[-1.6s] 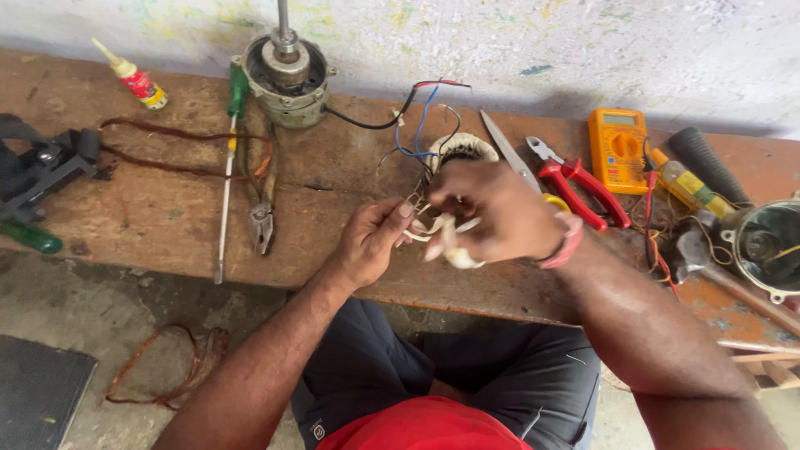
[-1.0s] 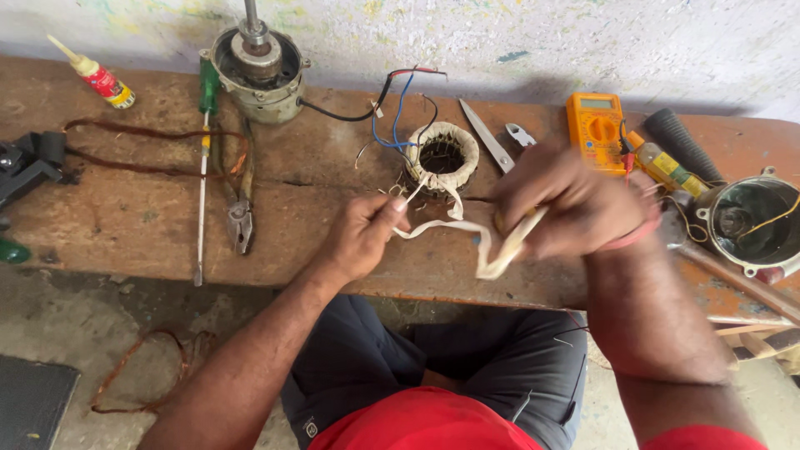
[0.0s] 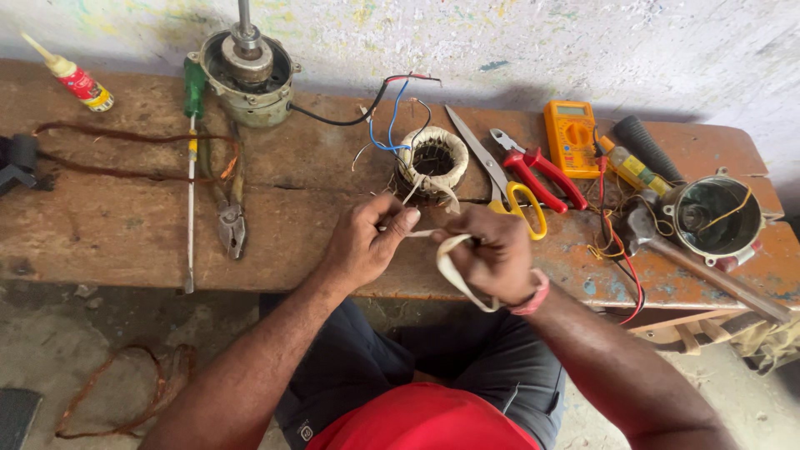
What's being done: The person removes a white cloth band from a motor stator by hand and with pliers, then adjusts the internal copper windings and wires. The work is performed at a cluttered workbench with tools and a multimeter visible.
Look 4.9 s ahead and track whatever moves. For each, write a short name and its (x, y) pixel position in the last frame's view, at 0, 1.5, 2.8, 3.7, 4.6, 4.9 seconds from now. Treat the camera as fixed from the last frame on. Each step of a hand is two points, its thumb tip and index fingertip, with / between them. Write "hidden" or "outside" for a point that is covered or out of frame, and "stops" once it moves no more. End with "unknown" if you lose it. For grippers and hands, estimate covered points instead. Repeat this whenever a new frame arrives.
white cloth band: (445, 254) (455, 238) (427, 232) (462, 217) (449, 227) (448, 227)
left hand: (416, 215)/(408, 222) (404, 217)/(399, 208) stops
right hand: (448, 240)/(449, 239) (462, 238)/(461, 242) (432, 203)/(439, 164) (499, 162)/(493, 96) (422, 167)/(432, 166) (471, 111)/(478, 116)

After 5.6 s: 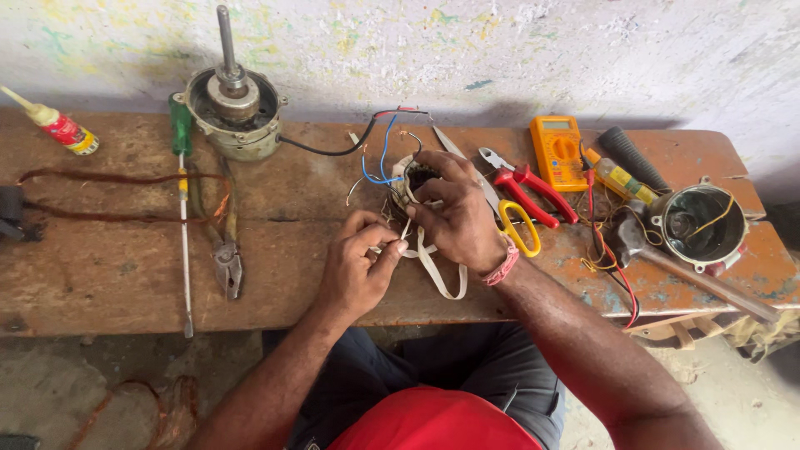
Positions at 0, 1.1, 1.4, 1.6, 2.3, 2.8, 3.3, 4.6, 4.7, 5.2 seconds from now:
white cloth band: (426, 256) (469, 215) (460, 210) (470, 208) (481, 211) (474, 212) (469, 218) (462, 222) stops
motor stator with lead wires: (419, 185) (422, 188) (422, 188) (432, 182) (434, 186) (439, 192) stops
left hand: (403, 243)/(398, 241) (477, 304)/(478, 292) (414, 231)/(414, 227) (431, 219)/(422, 197) (422, 197)/(426, 189) (431, 183)/(425, 143) (432, 178)/(427, 148) (426, 171)/(421, 172) (428, 171)/(421, 173) (429, 181)/(421, 178)
right hand: (411, 213)/(418, 203) (425, 172)/(431, 165) (441, 140)/(446, 137) (446, 133)/(448, 127) (452, 140)/(454, 121) (449, 146)/(454, 126) (441, 168)/(442, 148) (435, 172)/(433, 165) (439, 172)/(436, 171) (439, 172)/(442, 172)

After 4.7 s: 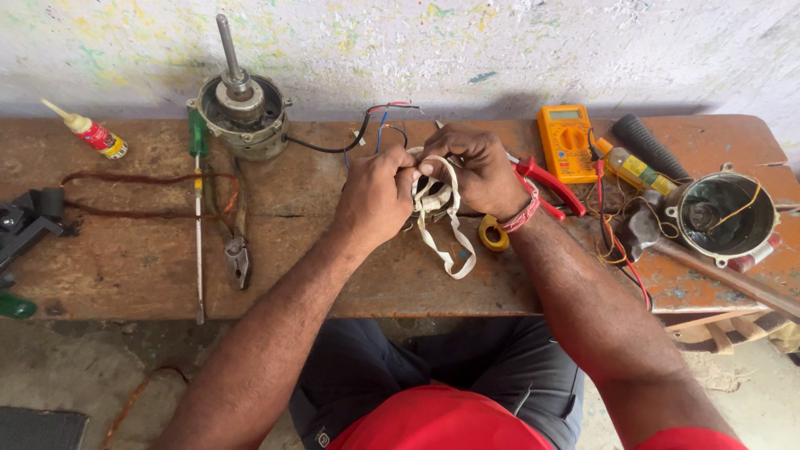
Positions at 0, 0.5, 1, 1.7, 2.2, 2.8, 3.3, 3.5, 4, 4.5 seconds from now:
white cloth band: (452, 217) (451, 218) (453, 219) (450, 220) (451, 220) (452, 221) (455, 223) (457, 225) (446, 257) (419, 237)
left hand: (416, 167)/(409, 169) (417, 177)/(409, 174) (403, 169)/(413, 159) (410, 182)/(417, 163) (415, 195)/(420, 166) (416, 195)/(416, 183) (417, 192)/(412, 186) (415, 193)/(412, 187) (415, 197)/(409, 192) (407, 218)/(412, 207)
right hand: (425, 168)/(423, 168) (429, 168)/(432, 168) (433, 165)/(428, 159) (425, 167)/(424, 165) (428, 171)/(429, 167) (432, 172)/(433, 169) (433, 183)/(434, 179) (438, 183)/(437, 178) (466, 180)/(440, 193) (448, 298)/(435, 306)

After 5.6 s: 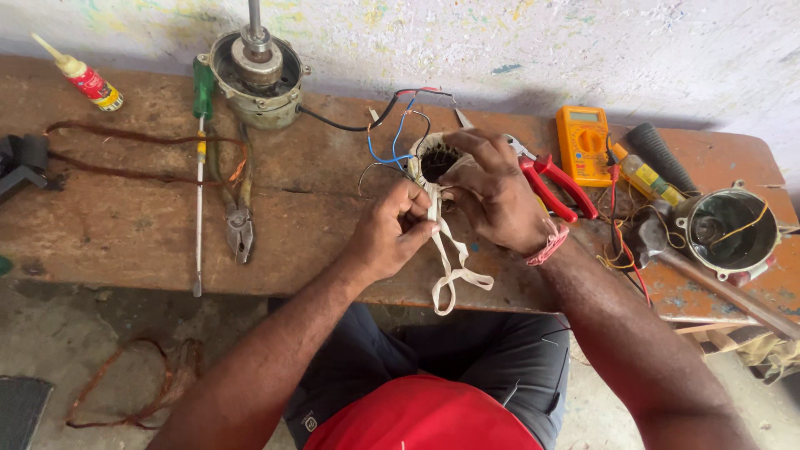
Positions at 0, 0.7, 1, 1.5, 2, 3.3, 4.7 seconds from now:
white cloth band: (450, 250) (455, 252) (454, 252) (451, 249) (450, 229) (458, 154) (458, 183)
left hand: (437, 225)/(426, 209) (433, 230)/(443, 180) (437, 238)/(443, 183) (440, 241)/(444, 183) (440, 243)/(446, 185) (431, 205)/(444, 183) (446, 218)/(443, 190)
right hand: (453, 193)/(447, 178) (467, 191)/(461, 179) (478, 173)/(474, 162) (464, 163)/(461, 163) (462, 169)/(460, 163) (486, 124)/(489, 106) (446, 117)/(455, 144)

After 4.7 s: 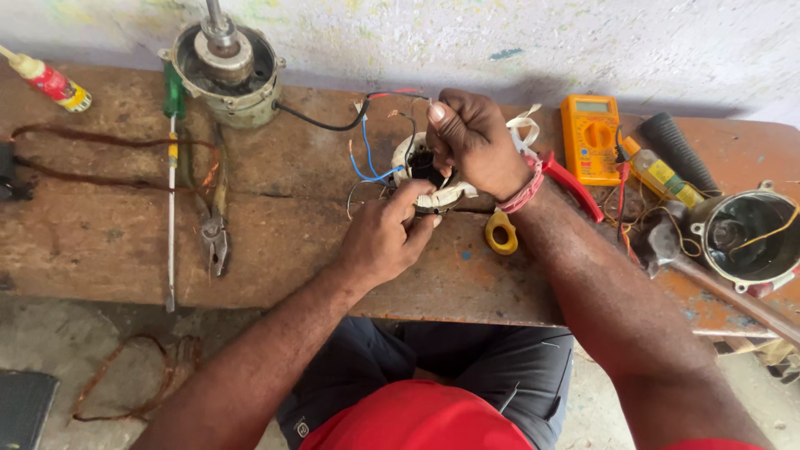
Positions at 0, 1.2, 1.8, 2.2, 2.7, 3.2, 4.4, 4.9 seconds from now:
white cloth band: (448, 181) (448, 179) (438, 159) (370, 260) (393, 277) (406, 261) (419, 261) (423, 261)
motor stator with lead wires: (428, 170) (427, 168) (425, 156) (425, 156) (425, 156) (418, 156) (425, 158) (425, 158)
left hand: (434, 220)/(431, 189) (427, 207)/(429, 185) (387, 200)/(391, 195) (401, 180)/(413, 198) (391, 178)/(409, 173) (405, 187)/(405, 184) (406, 180)/(408, 189) (409, 182)/(411, 190)
right hand: (432, 106)/(444, 137) (444, 94)/(451, 127) (439, 102)/(470, 126) (362, 339)/(381, 323) (412, 218)/(420, 215) (415, 191)/(403, 141) (436, 201)/(443, 188) (428, 219)/(441, 183)

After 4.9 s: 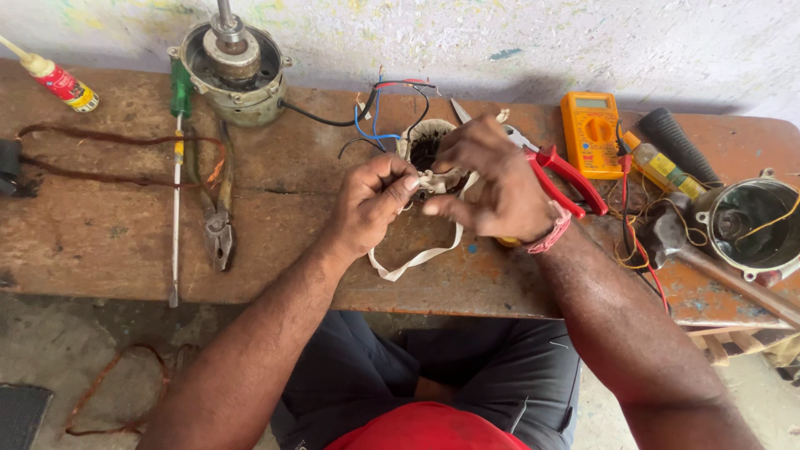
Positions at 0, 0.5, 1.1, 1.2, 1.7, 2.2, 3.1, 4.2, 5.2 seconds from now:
white cloth band: (428, 255) (431, 252) (413, 232) (413, 228) (406, 228) (412, 226) (415, 228) (438, 242) (439, 241)
left hand: (413, 180)/(415, 188) (395, 191)/(390, 194) (367, 139)/(377, 158) (374, 138)/(380, 158) (375, 144)/(376, 165) (375, 141)/(385, 158) (393, 138)/(393, 160) (430, 217)/(393, 200) (423, 199)/(427, 183)
right hand: (432, 213)/(444, 179) (461, 172)/(469, 167) (441, 160)/(435, 169) (434, 159)/(432, 171) (443, 140)/(446, 157) (439, 141)/(440, 157) (429, 126)/(436, 144) (442, 194)/(439, 175) (439, 204)/(434, 196)

